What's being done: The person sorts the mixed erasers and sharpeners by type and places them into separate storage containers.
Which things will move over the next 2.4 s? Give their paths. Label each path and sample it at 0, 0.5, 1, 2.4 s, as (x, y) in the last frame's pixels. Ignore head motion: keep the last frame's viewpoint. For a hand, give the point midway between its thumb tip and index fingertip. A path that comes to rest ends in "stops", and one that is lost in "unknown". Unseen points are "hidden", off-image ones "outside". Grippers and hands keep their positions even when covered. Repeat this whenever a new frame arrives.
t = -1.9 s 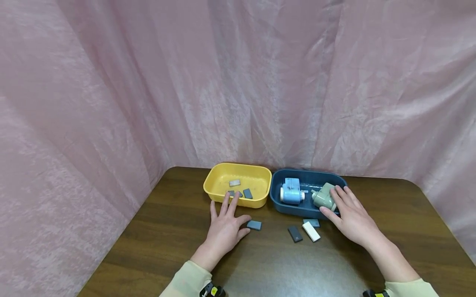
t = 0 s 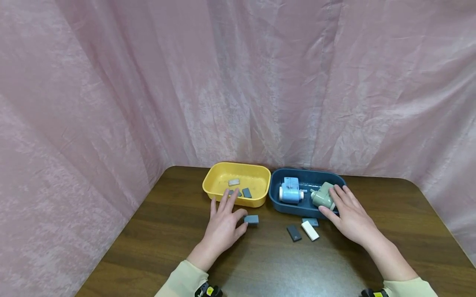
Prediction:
gray-blue eraser: (251, 219) (247, 210) (245, 202) (242, 181)
left hand: (245, 219) (240, 213) (238, 204) (235, 184)

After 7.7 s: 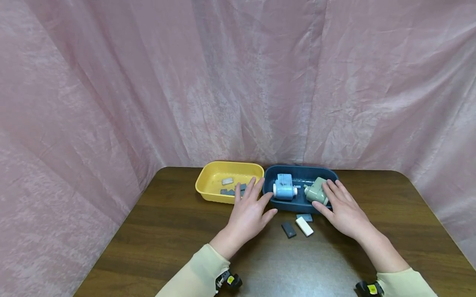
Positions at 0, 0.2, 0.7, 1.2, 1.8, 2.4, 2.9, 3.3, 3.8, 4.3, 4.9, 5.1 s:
left hand: (272, 201) (276, 205) (285, 216) (288, 224) (289, 229) (288, 232) (287, 232) (286, 233) (287, 232) (286, 233) (284, 232) (282, 231)

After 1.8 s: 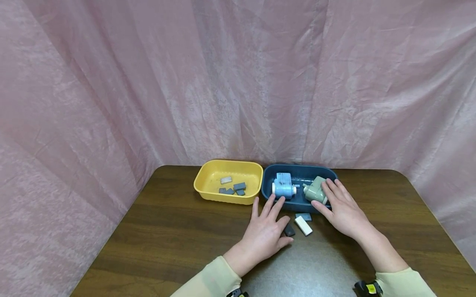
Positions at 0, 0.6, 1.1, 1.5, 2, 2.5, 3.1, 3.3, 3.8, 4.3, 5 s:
black eraser: (289, 230) (289, 230) (289, 230) (290, 232) (291, 235) (292, 236) (290, 234) (288, 233) (283, 225) (278, 220) (266, 206)
left hand: (288, 229) (287, 232) (286, 231) (286, 233) (286, 231) (285, 232) (283, 232) (281, 230) (276, 226) (270, 221) (258, 209)

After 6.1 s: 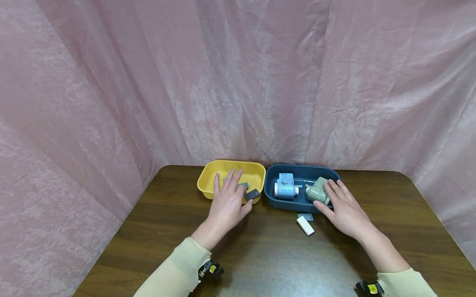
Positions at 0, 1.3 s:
black eraser: (252, 195) (243, 180)
left hand: (245, 197) (237, 184)

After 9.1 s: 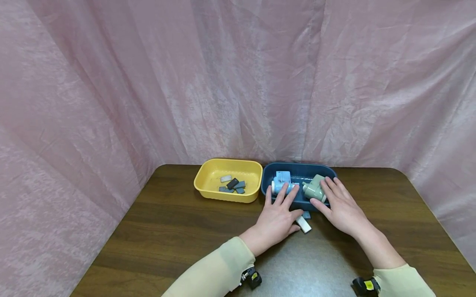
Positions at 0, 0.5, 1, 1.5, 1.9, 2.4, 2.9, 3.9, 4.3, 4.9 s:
white eraser: (303, 224) (304, 224) (303, 225) (302, 227) (301, 227) (298, 228) (295, 226) (286, 215) (280, 211) (269, 201)
left hand: (299, 219) (299, 219) (297, 220) (296, 221) (293, 222) (290, 224) (287, 224) (278, 216) (272, 211) (261, 204)

